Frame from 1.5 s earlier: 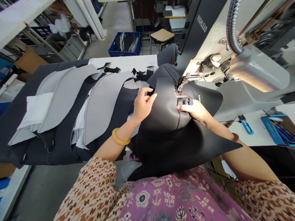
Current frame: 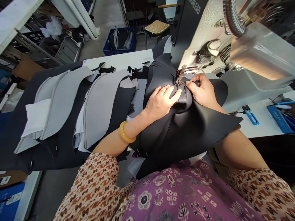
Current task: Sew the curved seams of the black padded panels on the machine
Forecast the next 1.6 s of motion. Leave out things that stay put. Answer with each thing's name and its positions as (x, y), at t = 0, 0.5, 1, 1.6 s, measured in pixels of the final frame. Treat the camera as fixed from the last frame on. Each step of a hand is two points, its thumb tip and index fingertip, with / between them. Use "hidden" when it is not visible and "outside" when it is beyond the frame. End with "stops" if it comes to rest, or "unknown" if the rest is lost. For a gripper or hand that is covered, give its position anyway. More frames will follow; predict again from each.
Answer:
left hand: (171, 100)/(179, 91) (173, 99)/(179, 91) (171, 98)/(179, 92) (152, 119)/(149, 114)
right hand: (186, 83)/(190, 84) (186, 82)/(190, 84) (186, 81)/(189, 83) (201, 121)/(201, 108)

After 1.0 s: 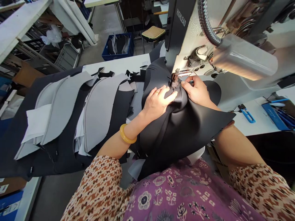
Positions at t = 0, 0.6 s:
left hand: (168, 100)/(175, 94) (150, 121)/(148, 116)
right hand: (181, 83)/(185, 85) (198, 121)/(198, 108)

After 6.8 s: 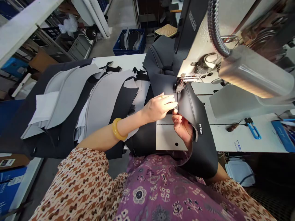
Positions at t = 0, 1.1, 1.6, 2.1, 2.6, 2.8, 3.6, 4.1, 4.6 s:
black padded panel with grey backing: (187, 106) (192, 101) (149, 119) (150, 117) (153, 96) stops
black padded panel with grey backing: (108, 101) (108, 101) (108, 101) (108, 101) (115, 111) (116, 112) (139, 151) (147, 150) (144, 141)
left hand: (166, 105)/(174, 106) (165, 87)/(167, 91) (164, 88)/(167, 93) (164, 90)/(168, 93) (118, 111)/(118, 102) (104, 106)/(106, 96) (127, 154)/(138, 139) (128, 144)/(143, 136) (124, 121)/(133, 115)

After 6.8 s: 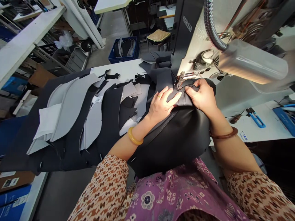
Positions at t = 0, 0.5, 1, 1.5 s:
left hand: (175, 103)/(179, 94) (173, 102)/(180, 95) (172, 102)/(179, 96) (162, 103)/(161, 93)
right hand: (186, 89)/(194, 89) (185, 87)/(194, 89) (185, 87)/(192, 89) (191, 95)/(193, 86)

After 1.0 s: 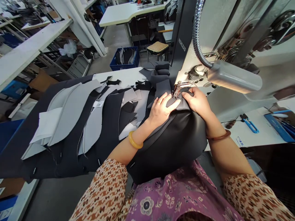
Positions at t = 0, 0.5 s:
left hand: (170, 107)/(177, 101) (161, 108)/(160, 99)
right hand: (182, 93)/(188, 96) (188, 101)/(190, 93)

